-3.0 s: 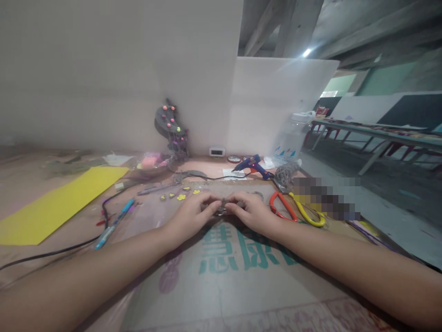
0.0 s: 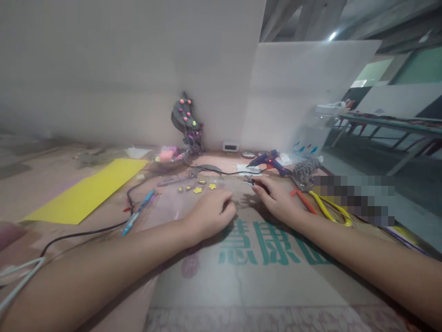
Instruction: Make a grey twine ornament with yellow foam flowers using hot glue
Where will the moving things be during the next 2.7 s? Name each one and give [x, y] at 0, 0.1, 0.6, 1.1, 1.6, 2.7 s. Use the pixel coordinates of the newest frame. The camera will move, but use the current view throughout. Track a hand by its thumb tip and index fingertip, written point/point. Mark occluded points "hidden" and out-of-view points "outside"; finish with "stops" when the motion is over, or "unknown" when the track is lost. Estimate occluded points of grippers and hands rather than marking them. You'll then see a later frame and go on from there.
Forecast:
left hand: [231, 205]/[228, 212] [231, 202]/[228, 209] [200, 180]/[194, 188] [192, 170]/[184, 175] [193, 173]/[188, 180] [186, 181]/[196, 182]

